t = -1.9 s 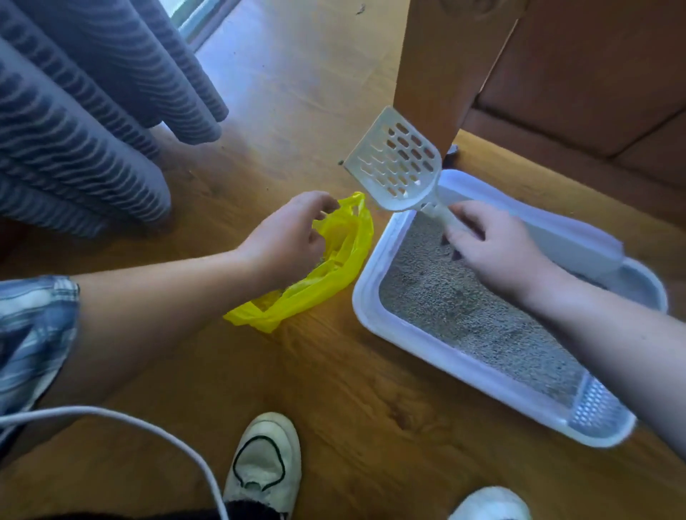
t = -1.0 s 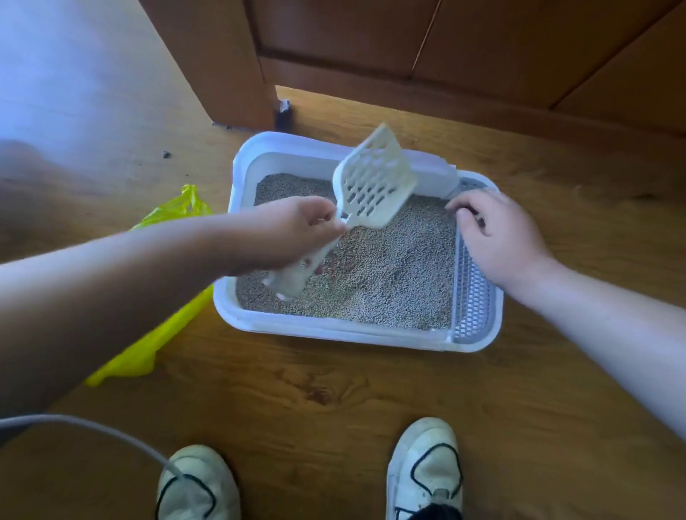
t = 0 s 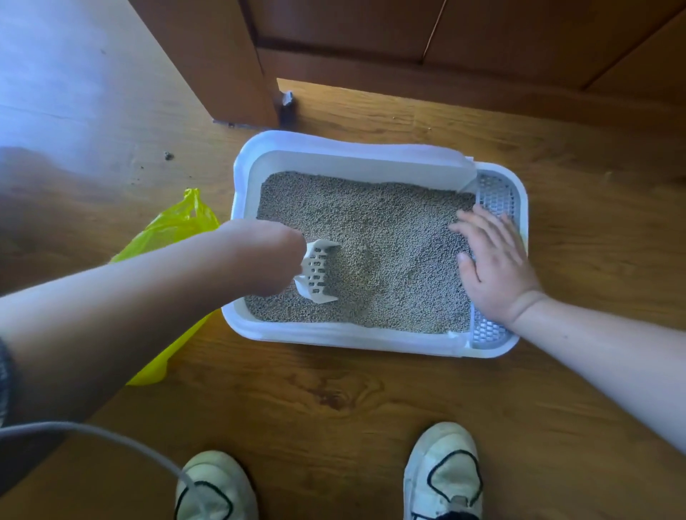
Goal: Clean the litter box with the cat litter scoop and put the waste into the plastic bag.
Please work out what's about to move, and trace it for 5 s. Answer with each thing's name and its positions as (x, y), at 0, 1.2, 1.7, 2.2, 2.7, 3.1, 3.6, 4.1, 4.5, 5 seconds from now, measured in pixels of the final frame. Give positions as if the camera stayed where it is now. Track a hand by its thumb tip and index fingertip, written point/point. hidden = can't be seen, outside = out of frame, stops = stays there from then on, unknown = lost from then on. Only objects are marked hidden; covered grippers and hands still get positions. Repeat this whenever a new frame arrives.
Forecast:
white slotted litter scoop: (303, 268) (387, 244) (376, 269) (373, 277) (361, 278) (408, 300) (424, 292) (377, 259) (374, 252) (393, 225)
left hand: (298, 252)/(288, 258) (384, 236)/(369, 250) (363, 262)/(370, 265) (359, 269)/(373, 269) (355, 262)/(338, 277) (379, 284)/(380, 291) (410, 288)/(406, 304) (363, 256)/(372, 251) (363, 250)/(373, 249) (375, 213)/(367, 225)
right hand: (464, 255)/(453, 228) (477, 257)/(457, 227) (483, 260)/(458, 229) (480, 257)/(456, 232) (480, 259)/(456, 234) (484, 258)/(457, 235) (483, 259)/(455, 236) (478, 257)/(456, 233) stops

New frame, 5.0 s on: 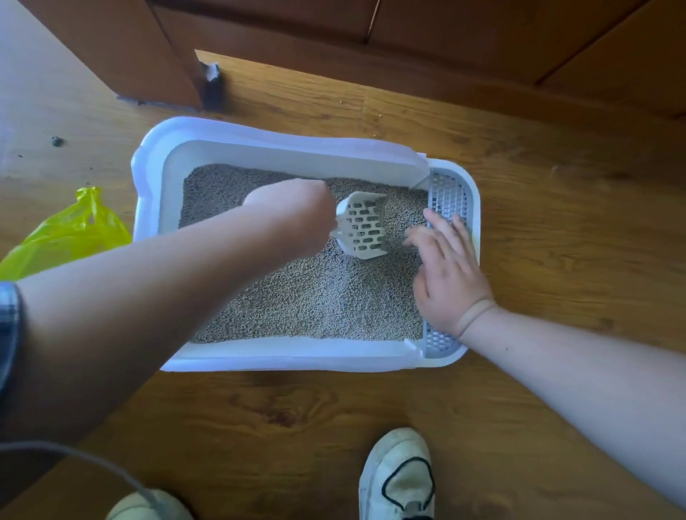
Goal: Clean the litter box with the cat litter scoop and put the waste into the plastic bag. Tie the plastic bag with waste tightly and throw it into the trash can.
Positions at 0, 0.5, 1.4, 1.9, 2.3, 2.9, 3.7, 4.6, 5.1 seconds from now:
white slotted litter scoop: (341, 229) (374, 232) (303, 238) (285, 252) (261, 239) (304, 271) hidden (315, 277) (315, 277)
yellow plastic bag: (66, 241) (66, 241) (66, 241) (66, 241) (66, 241) (66, 241) (66, 241) (33, 318) outside
left hand: (321, 216)/(313, 230) (367, 226)/(377, 232) (277, 240)/(293, 236) (247, 263)/(260, 263) (218, 293)/(217, 261) (239, 288)/(263, 251) outside outside outside
right hand: (428, 269)/(408, 245) (426, 273)/(409, 252) (421, 272)/(412, 261) (414, 272)/(401, 254) (394, 249)/(368, 221) (316, 323)/(308, 237) (48, 307)/(35, 295) (0, 244)/outside (13, 203)/outside

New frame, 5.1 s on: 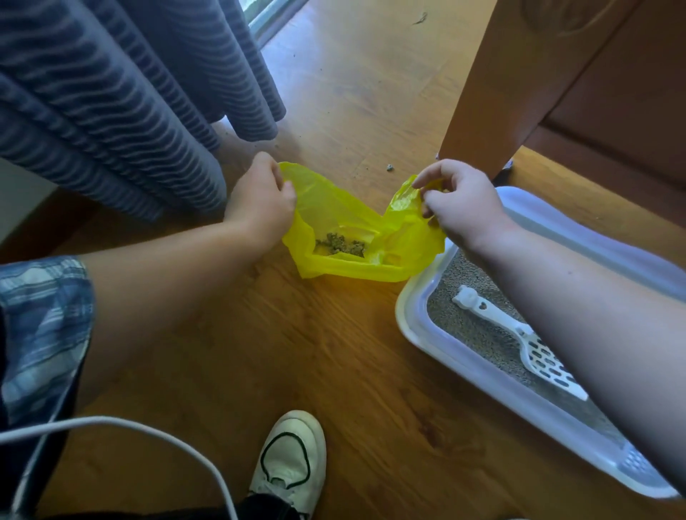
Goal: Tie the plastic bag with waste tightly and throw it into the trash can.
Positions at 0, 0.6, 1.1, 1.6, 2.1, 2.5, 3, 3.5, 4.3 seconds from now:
yellow plastic bag: (356, 231) (367, 191) (490, 195) (487, 203) (657, 164) (597, 243) (547, 270) (566, 262) (502, 266)
left hand: (288, 179)/(278, 182) (313, 58)/(307, 55) (404, 104)/(423, 76) (382, 159)/(372, 161) outside outside (668, 162)/outside (628, 163)/outside (556, 209)/(610, 206)
right hand: (431, 198)/(413, 189) (449, 99)/(414, 84) outside outside outside outside outside (659, 175)/(649, 179) (642, 238)/(602, 241)

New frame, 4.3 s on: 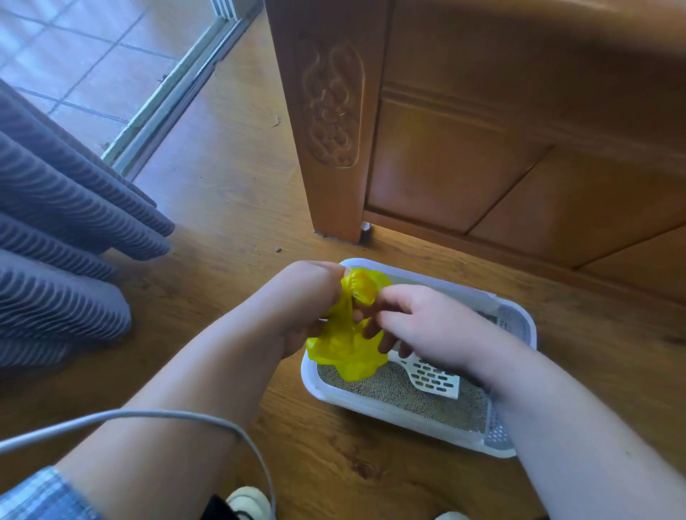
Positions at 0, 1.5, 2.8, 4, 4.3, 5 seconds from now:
yellow plastic bag: (348, 332) (385, 306) (401, 266) hidden hidden hidden
left hand: (338, 310)/(368, 301) (319, 247)/(322, 248) (402, 276)/(398, 251) unknown
right hand: (383, 320)/(361, 329) (460, 288)/(479, 307) (439, 189)/(430, 210) unknown

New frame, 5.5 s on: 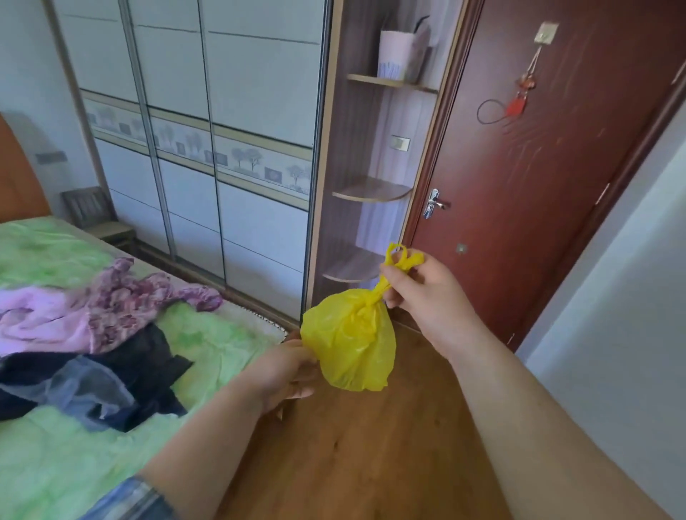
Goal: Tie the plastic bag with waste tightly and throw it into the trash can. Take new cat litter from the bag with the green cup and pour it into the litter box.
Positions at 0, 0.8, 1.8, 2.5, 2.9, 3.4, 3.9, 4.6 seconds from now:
yellow plastic bag: (350, 338) (403, 262) (366, 284) (355, 344) (355, 344) (355, 344) hidden hidden
left hand: (325, 358)/(329, 351) (397, 263)/(392, 265) (364, 268)/(364, 270) (349, 327)/(345, 324) (355, 291)/(348, 290) (355, 230)/(344, 225) (347, 211)/(329, 203) (471, 397)/(452, 418)
right hand: (385, 267)/(383, 271) (433, 207)/(433, 206) (378, 252)/(379, 252) (367, 330)/(361, 330) (370, 292)/(364, 292) (369, 224)/(360, 219) (355, 198)/(342, 188) (411, 324)/(383, 310)

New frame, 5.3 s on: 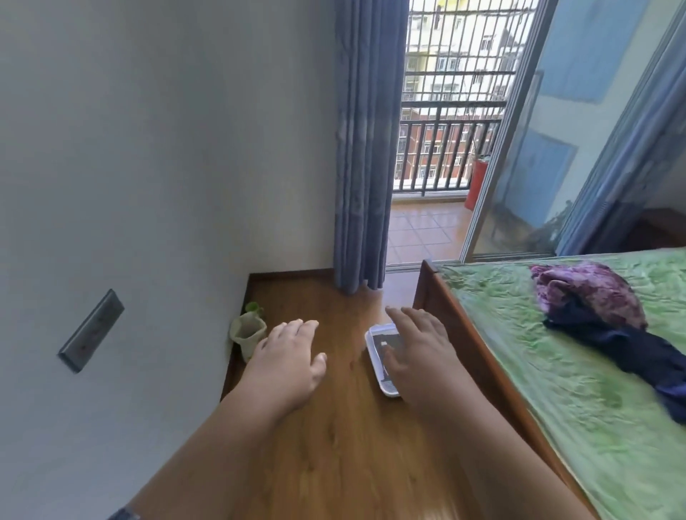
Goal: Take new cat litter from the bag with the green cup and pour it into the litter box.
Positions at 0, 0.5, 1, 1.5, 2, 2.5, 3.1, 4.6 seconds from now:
cream bag of cat litter: (248, 333) (248, 333) (248, 333) (248, 333) (248, 333) (248, 333) (248, 333) (286, 183)
left hand: (324, 347)/(315, 315) (297, 293)/(286, 278) (271, 248)/(266, 241) (273, 231)/(269, 227) (255, 233)/(247, 234) (239, 268)/(237, 271) (245, 334)/(242, 344) (262, 174)/(262, 178)
right hand: (386, 340)/(389, 299) (349, 277)/(345, 257) (310, 229)/(310, 218) (310, 214)/(305, 209) (282, 219)/(275, 218) (258, 254)/(255, 258) (250, 317)/(248, 310) (302, 168)/(301, 172)

